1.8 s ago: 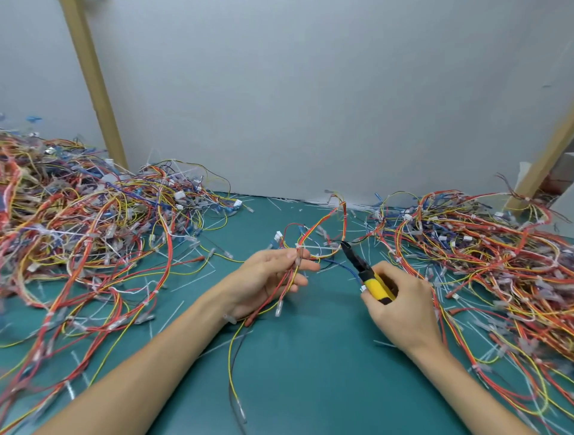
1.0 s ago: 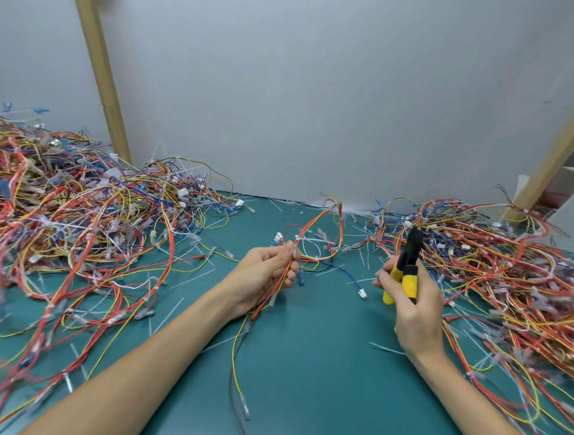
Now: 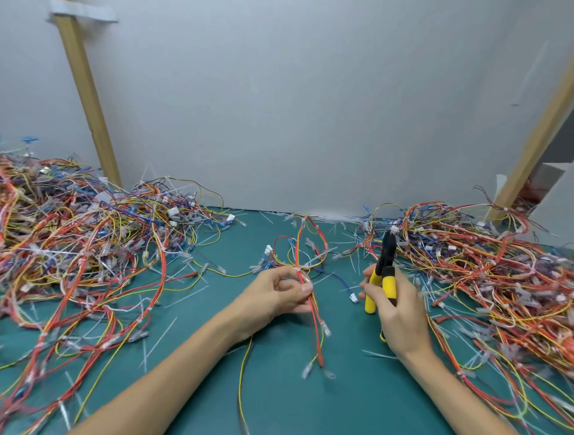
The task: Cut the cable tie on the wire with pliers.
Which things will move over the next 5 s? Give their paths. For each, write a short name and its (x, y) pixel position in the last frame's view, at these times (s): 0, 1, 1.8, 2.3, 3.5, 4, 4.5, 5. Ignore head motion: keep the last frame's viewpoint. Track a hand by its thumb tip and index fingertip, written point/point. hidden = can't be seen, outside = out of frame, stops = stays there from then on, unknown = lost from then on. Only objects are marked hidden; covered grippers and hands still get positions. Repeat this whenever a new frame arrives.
yellow and black cutting pliers: (384, 278) (358, 282) (348, 289) (348, 290) (344, 296) stops
red and yellow wire harness: (300, 251) (309, 255) (317, 263) (317, 261) (315, 266) (317, 265) (317, 262) (314, 267)
left hand: (313, 290)/(310, 288) (311, 278)/(312, 279) (315, 291)/(308, 295) (316, 292)/(308, 295) (311, 293)/(308, 298) stops
right hand: (367, 284)/(364, 277) (348, 293)/(361, 280) (337, 302)/(350, 280) (340, 303)/(348, 294) (337, 309)/(343, 289) (336, 312)/(343, 289) (337, 310)/(345, 296) (338, 310)/(347, 302)

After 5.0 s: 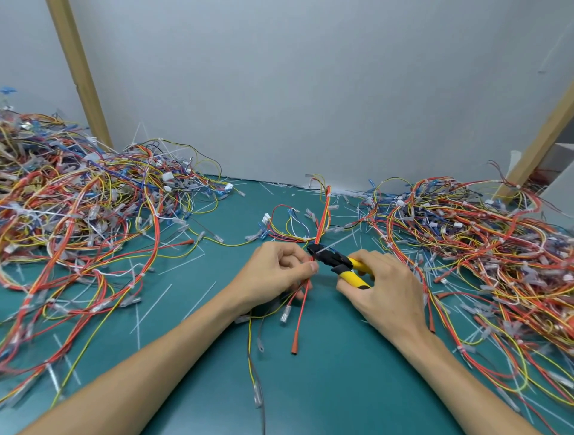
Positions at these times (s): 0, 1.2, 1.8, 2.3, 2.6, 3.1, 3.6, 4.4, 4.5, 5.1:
yellow and black cutting pliers: (348, 270) (347, 266) (345, 270) (347, 271) (353, 273) (358, 269) (380, 252) (405, 252) (405, 254) (411, 256)
red and yellow wire harness: (317, 237) (310, 226) (313, 226) (313, 230) (317, 228) (319, 227) (320, 228) (334, 229) (337, 234) (368, 242)
left hand: (315, 266)/(308, 272) (307, 252)/(305, 258) (309, 256)/(305, 262) (310, 257)/(305, 264) (313, 260)/(310, 265) (314, 258)/(311, 263) (315, 257)/(311, 262) (325, 262)/(320, 269) (328, 267)/(318, 276) (344, 270)/(325, 285)
right hand: (340, 281)/(349, 274) (333, 274)/(356, 273) (336, 279)/(353, 278) (342, 283)/(361, 286) (350, 287)/(363, 289) (347, 280)/(361, 283) (364, 257)/(380, 274) (391, 243)/(383, 248) (394, 244)/(383, 249) (400, 243)/(390, 248)

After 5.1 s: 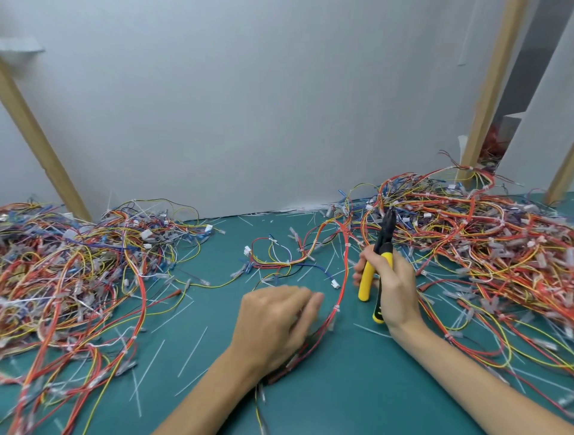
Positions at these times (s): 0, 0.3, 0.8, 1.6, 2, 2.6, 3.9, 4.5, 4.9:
yellow and black cutting pliers: (379, 260) (377, 260) (375, 259) (362, 265) (358, 261) (326, 273) (308, 291) (309, 289) (311, 286)
red and yellow wire harness: (339, 256) (329, 248) (328, 246) (314, 246) (311, 244) (305, 253) (308, 250) (306, 247) (310, 243)
left hand: (317, 290)/(306, 308) (232, 276)/(240, 259) (266, 288)/(270, 290) (272, 273)/(272, 284) (261, 265)/(267, 285) (267, 272)/(273, 274) (277, 283)/(279, 286) (271, 278)/(273, 285) (271, 270)/(279, 279)
right hand: (366, 251)/(361, 257) (364, 252)/(359, 261) (362, 251)/(357, 261) (349, 259)/(346, 261) (342, 265)/(343, 265) (311, 301)/(330, 259) (314, 314)/(306, 273) (308, 301)/(305, 269) (310, 290)/(309, 285)

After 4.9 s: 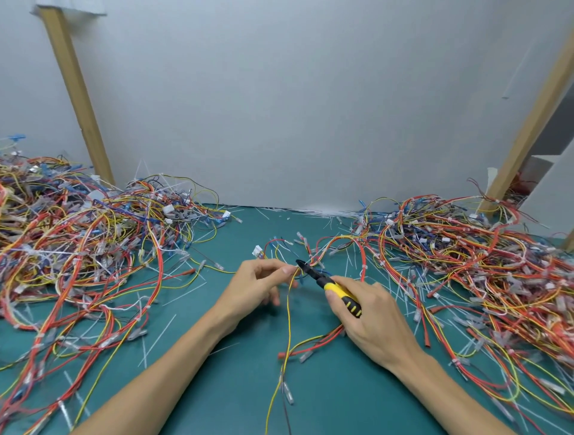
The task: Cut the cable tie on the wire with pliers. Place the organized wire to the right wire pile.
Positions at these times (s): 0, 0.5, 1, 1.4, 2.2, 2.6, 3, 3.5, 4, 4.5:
yellow and black cutting pliers: (332, 287) (328, 294) (327, 294) (328, 295) (336, 280) (372, 272) (374, 282) (376, 288) stops
red and yellow wire harness: (334, 246) (330, 249) (333, 249) (335, 250) (319, 250) (317, 248) (309, 242) (265, 229) (280, 246) (310, 265)
left hand: (291, 265)/(297, 276) (292, 270)/(294, 284) (291, 273)/(293, 285) (291, 275)/(293, 285) (255, 247)/(263, 253) (248, 237)/(258, 238) (229, 194)/(237, 201) (248, 144)/(252, 149) (278, 176)/(287, 184) (258, 233)/(264, 243)
right hand: (328, 291)/(326, 286) (323, 299)/(324, 288) (321, 299)/(323, 291) (322, 301)/(324, 296) (330, 290)/(335, 263) (363, 275)/(371, 259) (362, 286)/(369, 274) (311, 195)/(306, 188) (266, 247)/(261, 222) (310, 243)/(310, 211)

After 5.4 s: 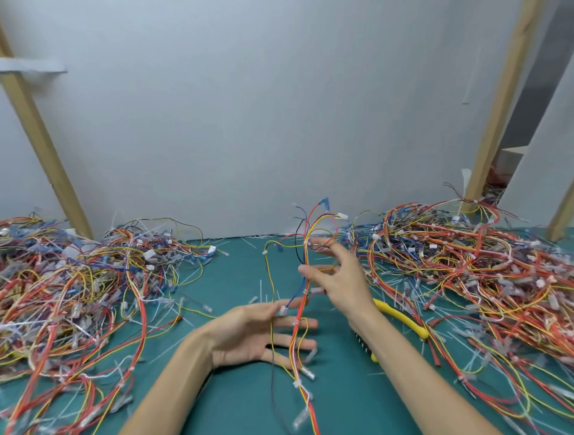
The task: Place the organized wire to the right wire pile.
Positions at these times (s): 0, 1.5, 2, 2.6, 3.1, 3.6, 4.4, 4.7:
red and yellow wire harness: (305, 291) (277, 264) (256, 241) (266, 237) (269, 226) (333, 210) (299, 206) (304, 203)
left hand: (292, 309)/(312, 308) (259, 282)/(262, 277) (238, 246)/(245, 247) (248, 238)/(260, 243) (256, 238)/(269, 237) (300, 286)/(314, 286) (271, 263)/(270, 268) (251, 253)/(267, 258)
right hand: (299, 267)/(308, 242) (312, 254)/(319, 250) (320, 254)/(314, 261) (335, 238)/(357, 256) (319, 245)/(316, 235) (362, 228)/(361, 235) (349, 233)/(347, 234) (356, 230)/(355, 233)

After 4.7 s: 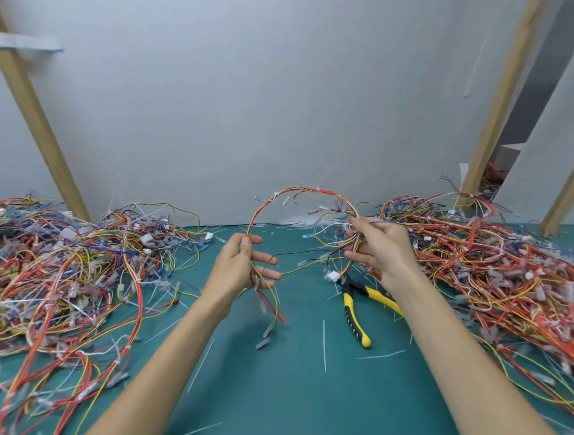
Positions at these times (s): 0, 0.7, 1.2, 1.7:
red and yellow wire harness: (300, 190) (347, 178) (448, 97) (431, 227)
left hand: (247, 238)/(263, 244) (292, 266)/(296, 254) (301, 289)/(302, 264) (300, 295)/(305, 275)
right hand: (351, 218)/(350, 222) (396, 191)/(394, 196) (478, 149)/(487, 123) (427, 264)/(417, 231)

